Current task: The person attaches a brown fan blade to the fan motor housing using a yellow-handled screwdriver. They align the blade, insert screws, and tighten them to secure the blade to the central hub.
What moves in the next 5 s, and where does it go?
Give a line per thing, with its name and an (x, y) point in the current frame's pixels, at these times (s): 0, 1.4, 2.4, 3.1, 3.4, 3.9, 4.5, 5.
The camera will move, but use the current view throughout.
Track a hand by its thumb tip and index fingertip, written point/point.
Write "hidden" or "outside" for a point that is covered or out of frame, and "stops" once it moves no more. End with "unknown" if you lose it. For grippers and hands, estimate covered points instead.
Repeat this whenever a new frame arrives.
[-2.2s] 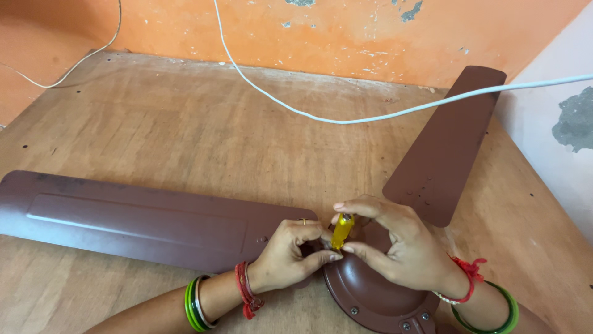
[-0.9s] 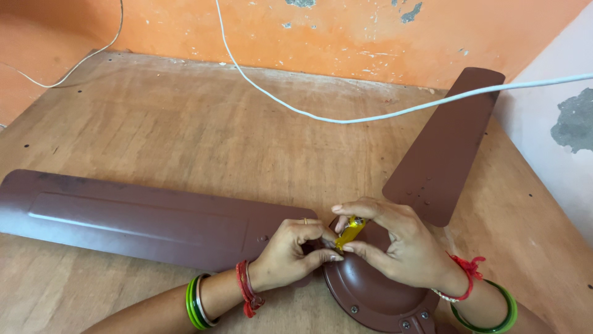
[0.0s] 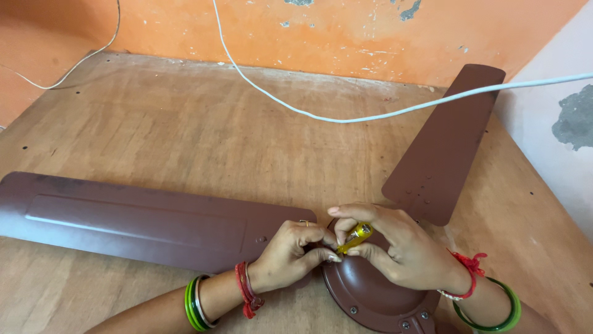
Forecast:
yellow-handled screwdriver: (354, 239) (345, 233) (346, 232) (348, 226) (351, 220) (347, 232) stops
left hand: (333, 253)/(339, 247) (334, 256)/(335, 235) (336, 252)/(335, 227) (340, 264)/(337, 223) (332, 257)/(329, 211) (341, 254)/(337, 246) (340, 259)/(337, 241) (339, 261)/(340, 237)
right hand: (353, 250)/(330, 208) (347, 245)/(331, 208) (345, 245)/(328, 207) (348, 239)/(333, 202) (356, 231)/(339, 182) (342, 245)/(332, 210) (340, 252)/(339, 226) (344, 244)/(334, 212)

